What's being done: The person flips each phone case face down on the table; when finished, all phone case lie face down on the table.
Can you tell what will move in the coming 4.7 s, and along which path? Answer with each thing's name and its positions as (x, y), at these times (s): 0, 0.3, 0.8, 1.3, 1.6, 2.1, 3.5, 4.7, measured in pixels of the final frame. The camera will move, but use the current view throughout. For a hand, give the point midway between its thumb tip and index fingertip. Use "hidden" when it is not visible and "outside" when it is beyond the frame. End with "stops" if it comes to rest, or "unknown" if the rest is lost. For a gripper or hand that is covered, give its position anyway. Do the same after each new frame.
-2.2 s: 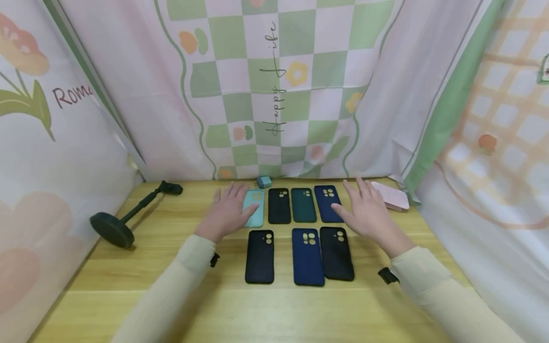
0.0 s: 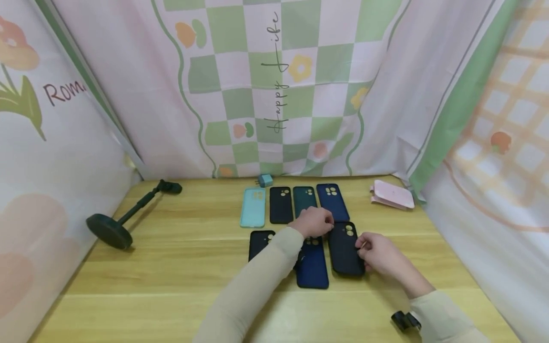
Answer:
left hand: (345, 226) (339, 223) (342, 225) (341, 223) (341, 220) (348, 215) (355, 228) (311, 229)
right hand: (370, 252) (370, 250) (369, 248) (355, 243) (354, 246) (362, 248) (374, 259) (309, 275)

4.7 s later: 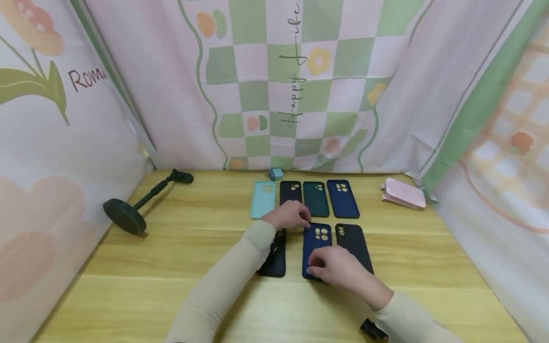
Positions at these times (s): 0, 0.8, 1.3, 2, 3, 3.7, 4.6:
navy blue phone case: (317, 248) (318, 247) (319, 246) (316, 239) (313, 237) (321, 247) (318, 258)
left hand: (322, 224) (320, 223) (319, 224) (320, 218) (320, 207) (334, 216) (328, 220)
right hand: (319, 269) (317, 278) (319, 270) (322, 262) (332, 249) (340, 248) (339, 244)

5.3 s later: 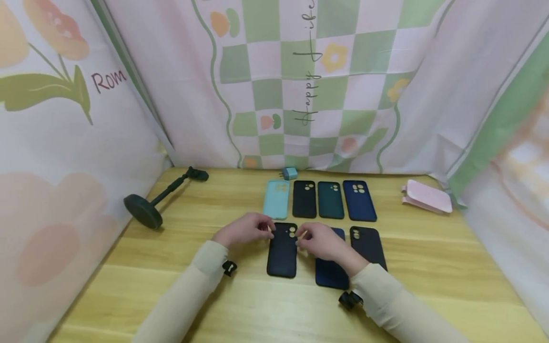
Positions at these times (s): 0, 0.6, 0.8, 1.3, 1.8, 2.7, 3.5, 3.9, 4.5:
black phone case: (282, 250) (282, 249) (283, 250) (285, 243) (289, 241) (293, 241) (288, 237) (288, 237) (285, 245)
left hand: (286, 233) (287, 242) (287, 242) (285, 224) (288, 225) (292, 224) (290, 212) (289, 213) (296, 218)
right hand: (309, 240) (303, 242) (304, 242) (306, 234) (307, 233) (292, 235) (295, 232) (300, 232) (308, 244)

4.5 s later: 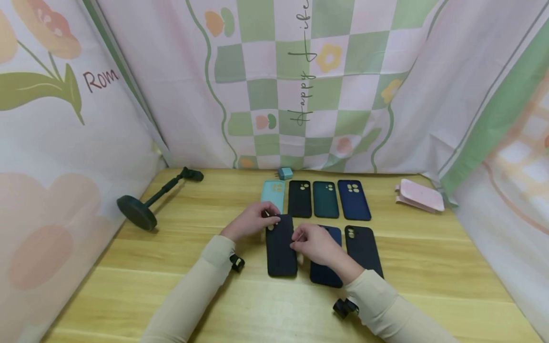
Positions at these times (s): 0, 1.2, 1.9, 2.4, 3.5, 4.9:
black phone case: (280, 245) (282, 257) stops
left hand: (291, 217) (287, 215) (276, 193) (275, 196) (279, 188) (279, 185)
right hand: (303, 243) (297, 226) (291, 197) (296, 199) (297, 193) (277, 198)

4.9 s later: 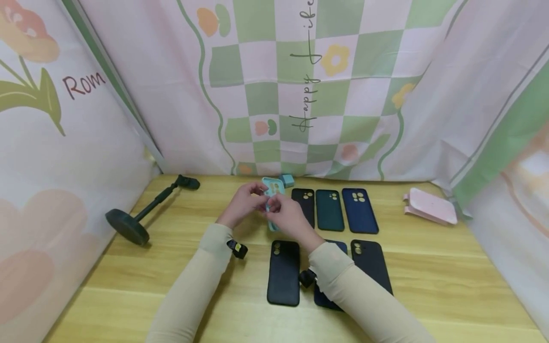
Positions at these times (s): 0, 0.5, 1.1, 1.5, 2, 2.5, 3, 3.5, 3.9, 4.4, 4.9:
light blue phone case: (274, 201) (275, 210) (273, 209) (271, 207) (267, 210) (268, 212) (268, 215) stops
left hand: (280, 195) (282, 187) (275, 187) (272, 188) (271, 188) (272, 193) (272, 199) (283, 197) (297, 198) (301, 198) (301, 193)
right hand: (278, 210) (285, 209) (289, 207) (290, 207) (290, 215) (292, 213) (292, 211) (300, 213) (302, 222) (302, 225) (301, 219)

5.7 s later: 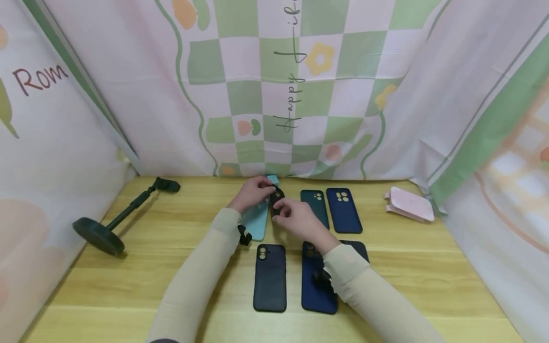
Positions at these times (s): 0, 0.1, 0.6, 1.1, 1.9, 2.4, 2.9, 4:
black phone case with square cutout: (277, 201) (276, 201) (278, 203) (280, 199) (281, 198) (282, 206) (282, 213) (288, 218)
left hand: (286, 186) (285, 186) (286, 184) (286, 187) (284, 185) (288, 193) (286, 197) (321, 194)
right hand: (285, 212) (285, 211) (289, 208) (296, 202) (305, 206) (305, 214) (306, 216) (337, 225)

